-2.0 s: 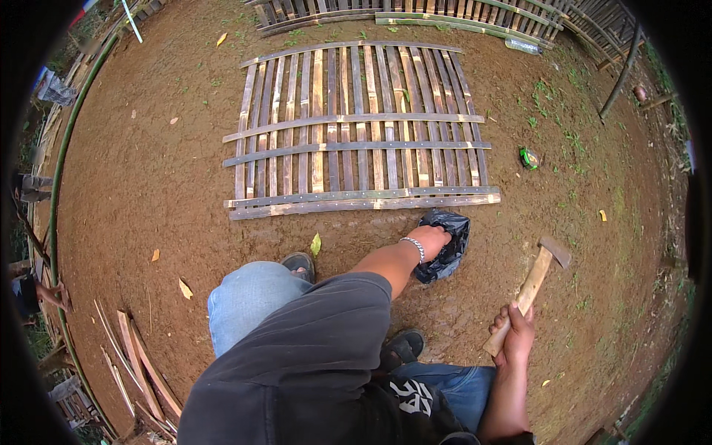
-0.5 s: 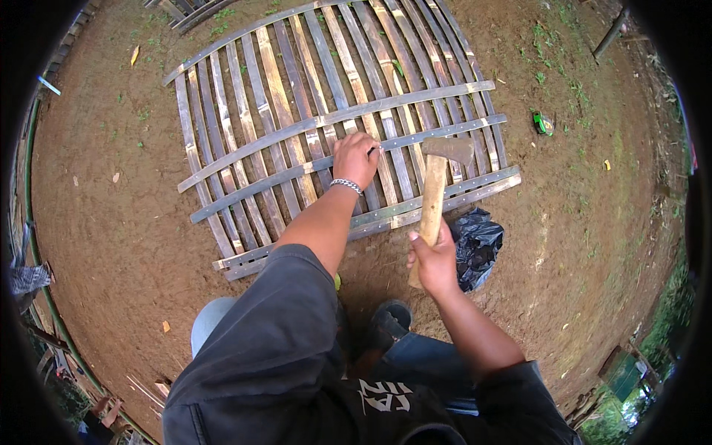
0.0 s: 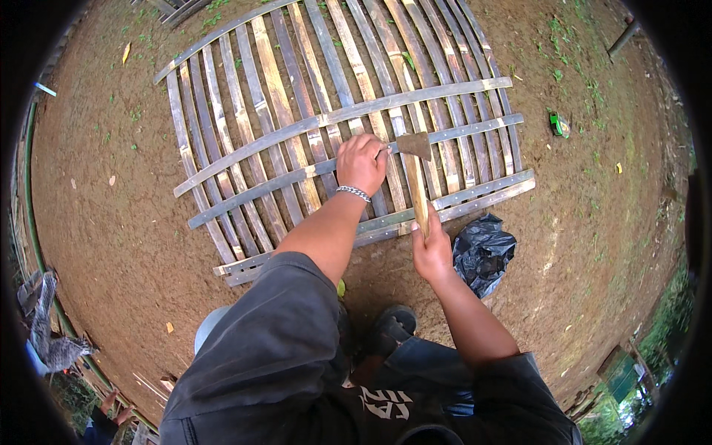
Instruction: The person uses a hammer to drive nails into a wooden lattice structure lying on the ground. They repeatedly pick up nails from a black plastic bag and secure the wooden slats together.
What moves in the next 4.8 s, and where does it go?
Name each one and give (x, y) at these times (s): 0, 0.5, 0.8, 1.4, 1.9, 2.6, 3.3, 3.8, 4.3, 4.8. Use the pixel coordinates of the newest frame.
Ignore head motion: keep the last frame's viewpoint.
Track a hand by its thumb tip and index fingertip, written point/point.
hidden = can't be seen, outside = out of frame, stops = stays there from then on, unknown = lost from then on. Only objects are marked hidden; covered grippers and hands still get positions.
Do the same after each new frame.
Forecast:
wooden-handled hatchet: (416, 180) (416, 175) (417, 176) (419, 178) (436, 171) (434, 174) (434, 182) (414, 177) (438, 184) (537, 243)
left hand: (385, 151)/(381, 150) (385, 152)/(382, 151) (385, 151)/(382, 151) (384, 152)/(382, 152) (356, 122)/(342, 99) (356, 124)/(344, 99) (357, 127)/(348, 101) (354, 127)/(345, 102) (356, 125)/(348, 100) (375, 149)/(368, 124)
right hand: (416, 227)/(429, 200) (417, 219)/(427, 191) (417, 221)/(429, 194) (420, 223)/(430, 196) (431, 219)/(445, 192) (427, 223)/(442, 195) (427, 225)/(438, 199) (423, 222)/(430, 201) (424, 215)/(434, 189) (513, 296)/(527, 273)

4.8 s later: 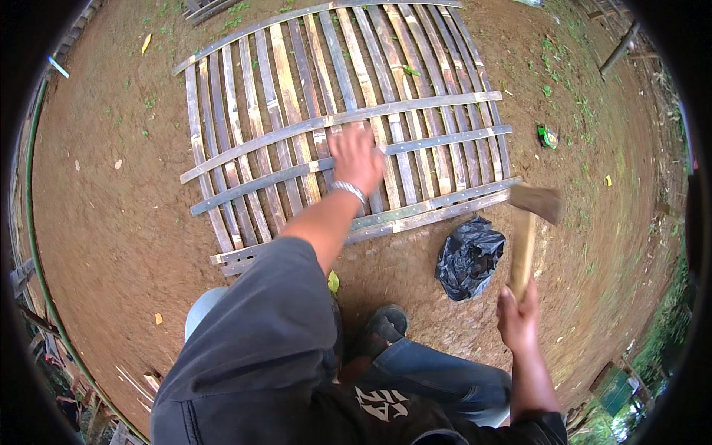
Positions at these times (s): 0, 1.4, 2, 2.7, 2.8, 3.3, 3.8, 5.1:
wooden-handled hatchet: (524, 239) (524, 259) (507, 244) (476, 254) (468, 252) (409, 196) (394, 177) (408, 178)
small metal nail: hidden hidden (380, 174) (366, 155) stops
left hand: (373, 152)/(369, 128) (464, 257)/(469, 253) (382, 177)/(380, 171) (365, 157)/(363, 156) (366, 158)/(363, 157) (368, 158)/(365, 159) (366, 159)/(363, 160) (366, 159)/(363, 154)
right hand: (503, 290)/(515, 269) (492, 302)/(503, 286) (483, 286)/(490, 271) (455, 302)/(465, 277) (449, 301)/(460, 276) (415, 242)/(423, 217) (406, 220)/(412, 196) (414, 220)/(422, 195)

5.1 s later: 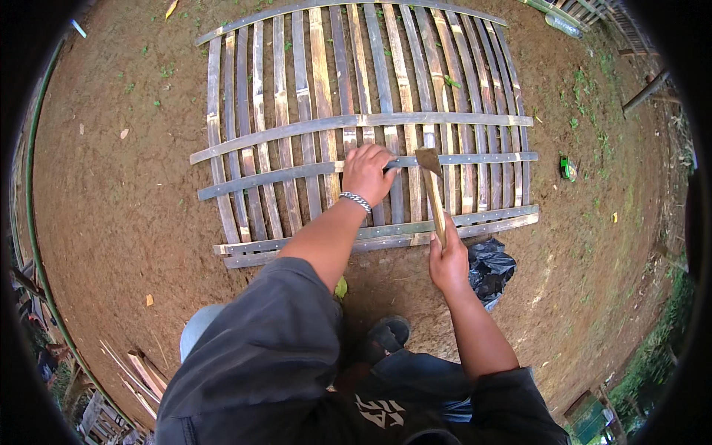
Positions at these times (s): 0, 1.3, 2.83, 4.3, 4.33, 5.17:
wooden-handled hatchet: (434, 191) (452, 198) (433, 192) (553, 309) (549, 303) (495, 193)
left hand: (392, 165)/(390, 159) (372, 134)/(369, 110) (374, 133)/(371, 109) (487, 281)/(485, 277) (490, 279)/(487, 275) (459, 257)/(459, 248)
right hand: (434, 236)/(445, 211) (434, 236)/(450, 213) (441, 237)/(446, 209) (516, 343)/(527, 330) (514, 337)/(526, 326) (468, 250)/(486, 220)

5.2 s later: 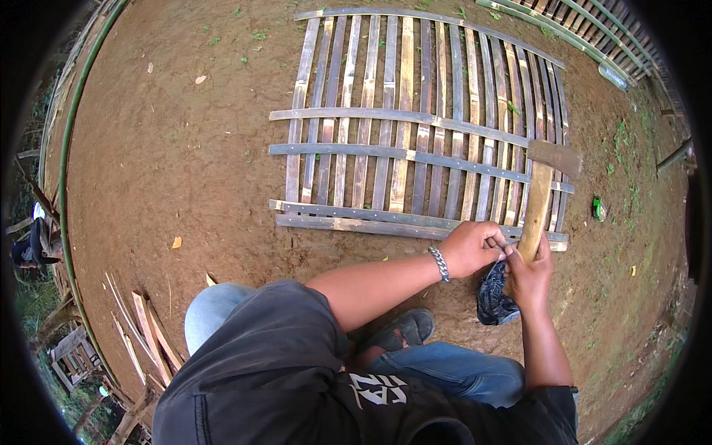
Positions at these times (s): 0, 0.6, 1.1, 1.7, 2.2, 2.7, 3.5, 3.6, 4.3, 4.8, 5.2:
wooden-handled hatchet: (538, 202) (497, 221) (469, 196) (468, 187) (458, 187) (458, 189) (472, 182) (470, 183) (469, 186) (467, 190) (485, 190)
small metal nail: (502, 247) (440, 163) (438, 160) (438, 160) (438, 162) (439, 161) hidden hidden hidden hidden hidden
left hand: (500, 253)/(501, 246) (439, 166)/(437, 166) (435, 162)/(434, 162) (435, 163)/(436, 164) (434, 164)/(435, 164) (435, 164)/(435, 165) (424, 130)/(422, 107) stops
right hand: (509, 248)/(527, 226) (477, 273)/(492, 249) (461, 242)/(475, 220) (465, 229)/(475, 205) (462, 230)/(470, 205) (462, 232)/(470, 206) (466, 226)/(478, 202) (466, 225)/(478, 202) (462, 228)/(476, 204) (463, 229)/(475, 206) (464, 224)/(479, 200)

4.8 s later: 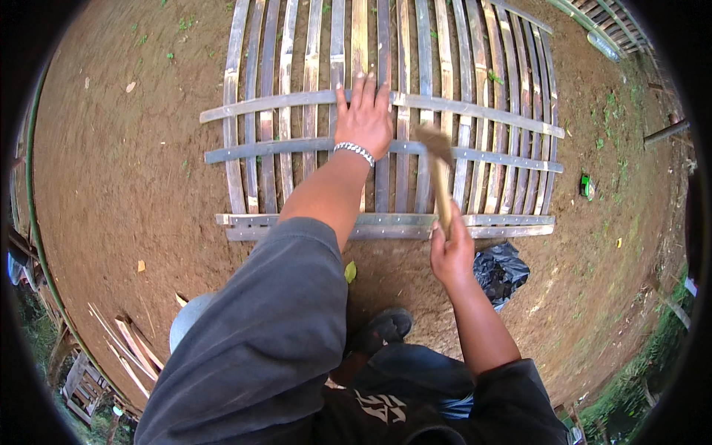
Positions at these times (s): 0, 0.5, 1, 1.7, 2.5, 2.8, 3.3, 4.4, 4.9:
wooden-handled hatchet: (441, 178) (463, 180) (436, 180) (429, 178) (548, 267) (565, 320) (555, 335) (521, 232) (515, 238)
small metal nail: hidden hidden hidden hidden hidden hidden hidden (394, 165) (378, 155)
left hand: (383, 109)/(382, 81) (382, 108)/(381, 81) (384, 109)/(382, 83) (386, 110)/(382, 82) (421, 166)/(424, 150) (483, 286)/(482, 282) (473, 271)/(470, 268) (396, 169)/(390, 152) (378, 157)/(375, 152)
right hand: (438, 224)/(451, 197) (439, 220)/(455, 193) (439, 222)/(447, 194) (439, 221)/(450, 193) (517, 311)/(534, 291) (529, 344)/(540, 333) (517, 364)/(526, 354) (491, 284)/(504, 257) (484, 289)/(498, 260)

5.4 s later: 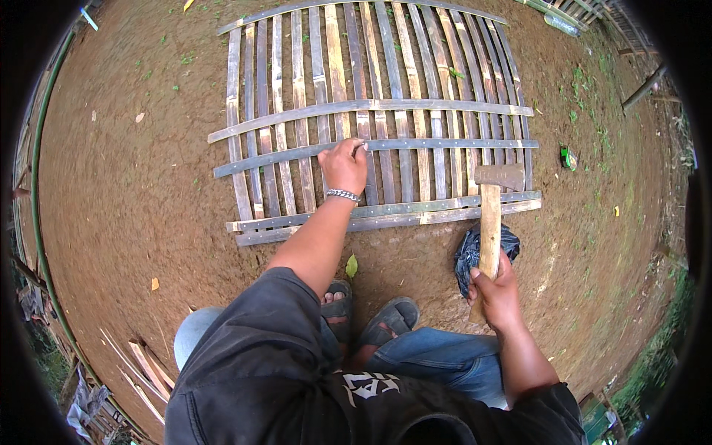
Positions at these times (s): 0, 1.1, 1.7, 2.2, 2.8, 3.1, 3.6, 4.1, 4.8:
wooden-handled hatchet: (491, 222) (392, 162) (392, 163) (404, 159) (398, 163) (397, 163) (415, 160) (394, 168) (390, 169)
left hand: (363, 148)/(361, 147) (367, 147)/(366, 149) (366, 148)/(367, 149) (366, 147)/(367, 148) (343, 113)/(334, 91) (347, 118)/(343, 97) (346, 118)/(341, 96) unknown
right hand: (472, 273)/(481, 246) (409, 208)/(414, 181) (411, 207)/(414, 178) (411, 206)/(415, 174) (410, 209)/(413, 177) (409, 209)/(413, 179) (411, 205)/(413, 173) (411, 207)/(415, 179) (411, 207)/(413, 180)

